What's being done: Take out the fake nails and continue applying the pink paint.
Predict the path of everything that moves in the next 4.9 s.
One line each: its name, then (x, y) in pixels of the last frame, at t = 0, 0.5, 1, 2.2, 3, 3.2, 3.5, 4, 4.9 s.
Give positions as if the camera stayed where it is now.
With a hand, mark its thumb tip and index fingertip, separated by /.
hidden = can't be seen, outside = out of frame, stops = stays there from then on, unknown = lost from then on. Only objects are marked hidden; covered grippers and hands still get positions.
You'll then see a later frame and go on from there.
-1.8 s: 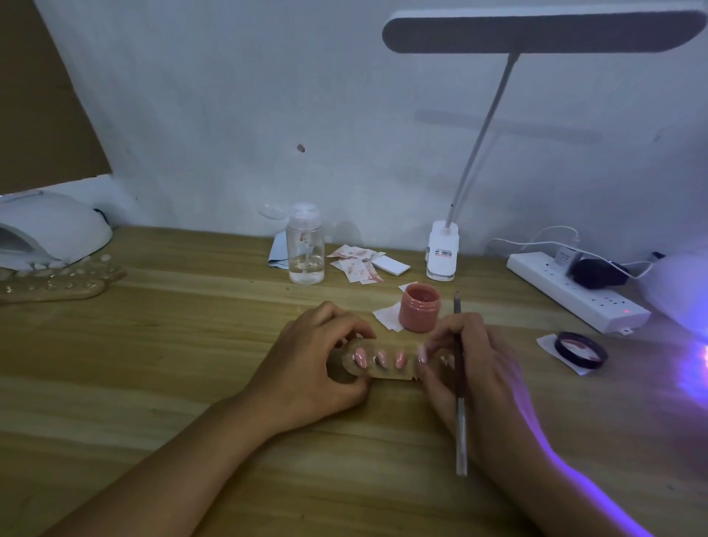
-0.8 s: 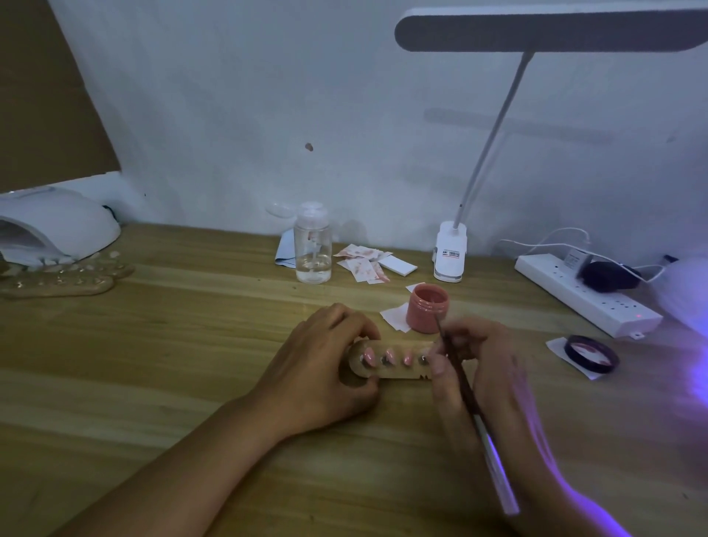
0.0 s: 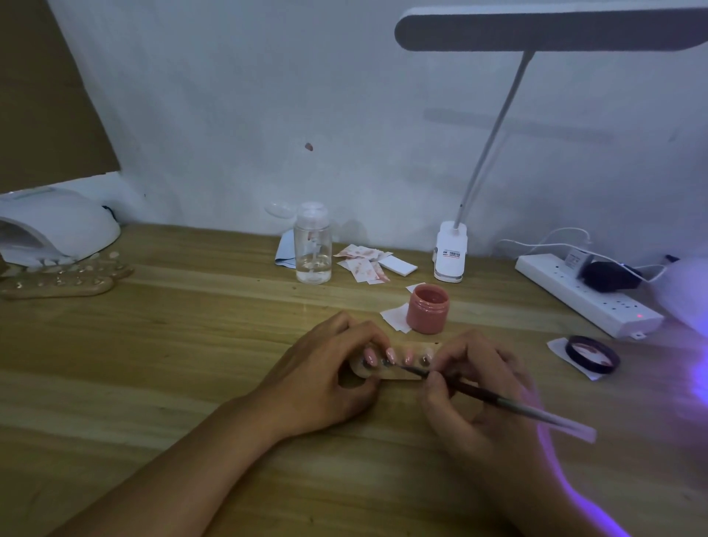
nail brush with dark handle and clear end: (494, 400) (487, 397) (533, 395) (489, 364) (482, 373) (485, 374) (482, 370) (482, 373) (471, 273)
tan oblong nail holder base: (403, 362) (403, 362) (405, 362) (400, 358) (381, 339) (386, 340) stops
small fake nail on metal stand: hidden hidden hidden (450, 357) (441, 363) (441, 363) (427, 368) (417, 367) (409, 377)
pink fake nail on metal stand: (391, 357) (390, 357) (390, 356) (381, 347) (363, 332) stops
pale fake nail on metal stand: (426, 358) (424, 357) (425, 358) (416, 354) (396, 337) stops
left hand: (377, 380)/(391, 352) (377, 380)/(391, 354) (374, 380)/(389, 355) (370, 372)/(366, 326) (351, 345)/(337, 302) (391, 357)/(392, 340) (414, 393)/(426, 378) (404, 385)/(420, 372) (407, 386)/(418, 385)
right hand: (427, 383)/(429, 378) (422, 377)/(424, 377) (464, 345)/(464, 337) (449, 368)/(462, 344) (441, 379)/(453, 346) (435, 378)/(453, 345) (419, 382)/(446, 353) (420, 378)/(429, 369) (449, 276)/(452, 289)

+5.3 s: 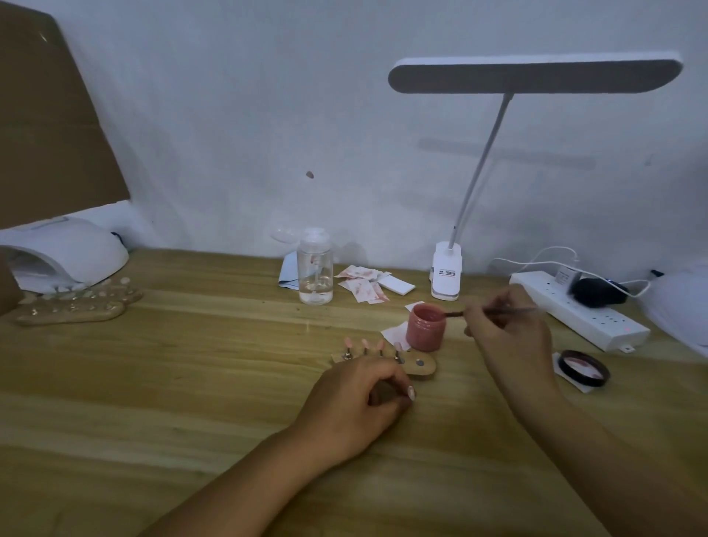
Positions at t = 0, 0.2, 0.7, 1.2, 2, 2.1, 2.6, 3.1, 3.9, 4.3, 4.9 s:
nail brush with dark handle and clear end: (492, 311) (519, 362) (517, 395) (508, 401) (508, 399) (522, 394) (472, 294) (515, 362) (509, 394) (516, 392) (515, 391)
right hand: (472, 304)/(478, 314) (481, 338)/(469, 340) (448, 375)/(461, 388) (439, 387)/(452, 394) (441, 378)/(455, 381) (453, 361)/(462, 362) (449, 294)/(446, 306) (477, 338)/(466, 341) (447, 381)/(460, 389) (450, 372)/(464, 384) (449, 378)/(461, 391)

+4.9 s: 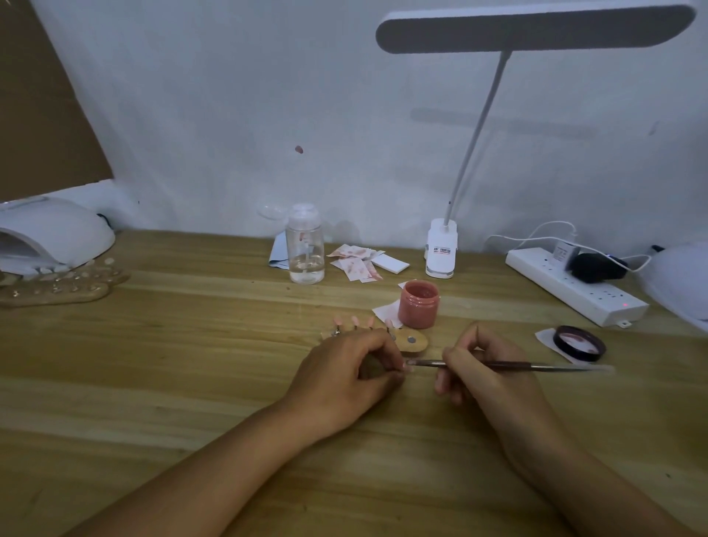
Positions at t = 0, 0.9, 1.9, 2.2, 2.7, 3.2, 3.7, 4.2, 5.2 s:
nail brush with dark handle and clear end: (507, 365) (515, 365) (501, 389) (505, 390) (509, 366) (503, 377) (507, 377) (512, 382) (473, 429)
small fake nail on metal stand: (405, 365) (405, 365) (404, 368) (404, 369) (400, 362) (399, 364) (399, 364) (398, 358) (398, 349)
left hand: (403, 378)/(403, 374) (406, 375)/(396, 370) (406, 381)/(399, 375) (406, 381)/(398, 376) (403, 373)/(399, 367) (401, 376)/(400, 371) (401, 375)/(403, 371) (397, 369)/(402, 368) (398, 360)/(401, 354)
right hand: (439, 354)/(451, 366) (437, 347)/(435, 341) (427, 366)/(434, 364) (430, 371)/(436, 368) (440, 339)/(447, 348) (432, 366)/(442, 369) (436, 368)/(444, 369) (436, 342)/(436, 337) (417, 385)/(425, 373)

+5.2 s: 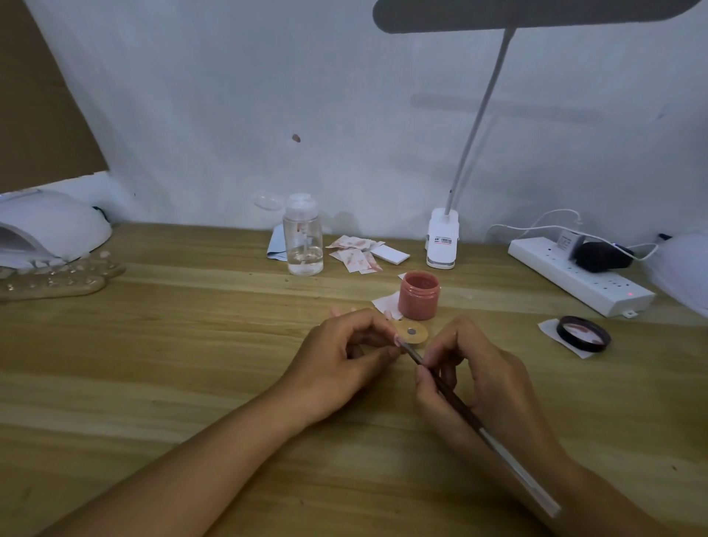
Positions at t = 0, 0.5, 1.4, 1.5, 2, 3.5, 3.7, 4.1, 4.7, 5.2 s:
nail brush with dark handle and clear end: (473, 422) (490, 389) (477, 413) (480, 416) (480, 420) (480, 375) (487, 371) (483, 367) (468, 370) (470, 370)
tan oblong nail holder base: (405, 330) (405, 330) (405, 330) (405, 330) (405, 330) (405, 330) (405, 330) (393, 350) (398, 357) (395, 351)
small fake nail on metal stand: (397, 341) (396, 340) (395, 337) (396, 335) (396, 339) (441, 344) (451, 342) (452, 344) (441, 346) (442, 346)
pink fake nail on metal stand: (353, 315) (353, 315) (353, 315) (353, 315) (353, 315) (353, 315) (353, 315) (375, 346) (381, 350) (377, 343)
pale fake nail on metal stand: (388, 321) (388, 321) (388, 321) (388, 321) (388, 321) (388, 321) (388, 321) (413, 343) (420, 350) (416, 344)
left hand: (398, 352)/(400, 346) (398, 349)/(396, 347) (397, 347)/(399, 341) (396, 347)/(398, 341) (397, 345)/(397, 340) (389, 339)/(379, 315) (362, 332)/(326, 290) (382, 374)/(375, 335) (386, 378)/(381, 343) (381, 370)/(379, 330)
right hand: (416, 377)/(424, 365) (414, 341)/(443, 337) (413, 374)/(429, 361) (413, 376)/(427, 361) (421, 383)/(431, 365) (430, 356)/(447, 317) (440, 353)/(453, 315) (440, 353)/(453, 315) (434, 362)/(438, 329) (441, 365)/(443, 328)

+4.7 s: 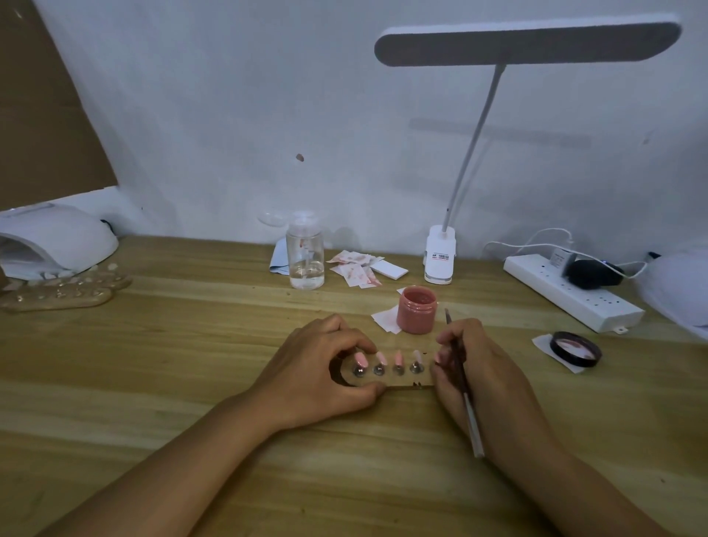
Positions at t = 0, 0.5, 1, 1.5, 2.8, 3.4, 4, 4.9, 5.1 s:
nail brush with dark handle and clear end: (464, 383) (465, 383) (464, 379) (462, 378) (461, 378) (479, 375) (478, 280) (476, 369) (465, 369)
tan oblong nail holder base: (396, 370) (394, 364) (396, 364) (394, 363) (397, 364) (378, 352) stops
small fake nail on metal stand: (438, 360) (439, 360) (439, 356) (441, 355) (440, 358) (414, 348) stops
pink fake nail on metal stand: (381, 363) (376, 356) (380, 358) (379, 358) (382, 358) (358, 342) (364, 346) (373, 329) (375, 332)
pale fake nail on metal stand: (417, 363) (413, 357) (415, 357) (415, 356) (417, 357) (393, 347) stops
left hand: (385, 390)/(380, 357) (380, 383)/(378, 344) (382, 383)/(380, 343) (382, 384)/(378, 346) (387, 381)/(383, 341) (368, 355)/(358, 341) (369, 347)/(364, 344) (375, 336)/(375, 329) (376, 338)/(377, 331)
right hand: (431, 375)/(434, 343) (438, 378)/(440, 343) (443, 350)/(435, 339) (442, 360)/(436, 343) (441, 375)/(441, 341) (451, 326)/(456, 316) (450, 281)/(447, 288) (417, 339)/(422, 344) (407, 342)/(411, 347)

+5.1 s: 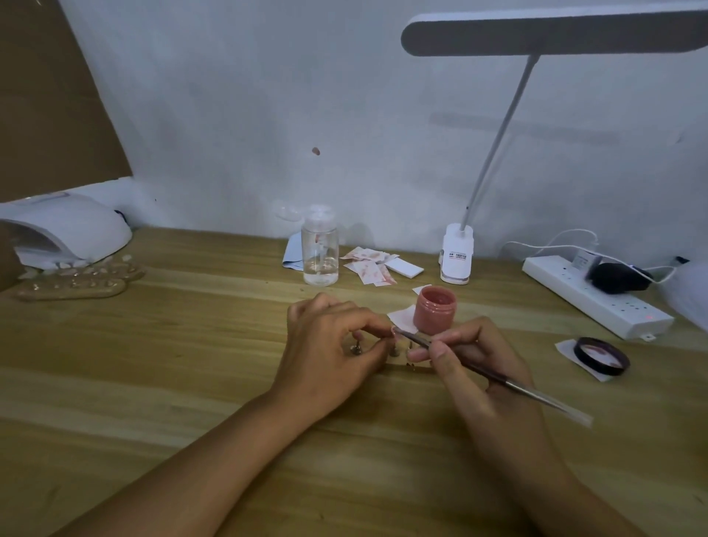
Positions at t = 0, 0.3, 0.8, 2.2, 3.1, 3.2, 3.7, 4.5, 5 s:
nail brush with dark handle and clear end: (492, 375) (494, 378) (515, 348) (467, 379) (509, 296) (496, 277) (485, 371) (475, 389) (474, 397)
pink fake nail on metal stand: (395, 332) (395, 333) (391, 328) (388, 329) (382, 318) (382, 318) (380, 323) stops
left hand: (395, 339)/(397, 331) (397, 340)/(400, 332) (396, 335)/(392, 327) (395, 334)/(397, 331) (383, 321)/(386, 319) (383, 323)/(387, 319) (386, 325)/(388, 323) stops
right hand: (430, 345)/(435, 350) (431, 347)/(436, 350) (460, 320)/(458, 311) (419, 350)/(440, 356) (466, 288)/(467, 284) (466, 275)/(465, 280) (427, 331)/(449, 339) (429, 355)/(437, 364) (431, 361)/(439, 361)

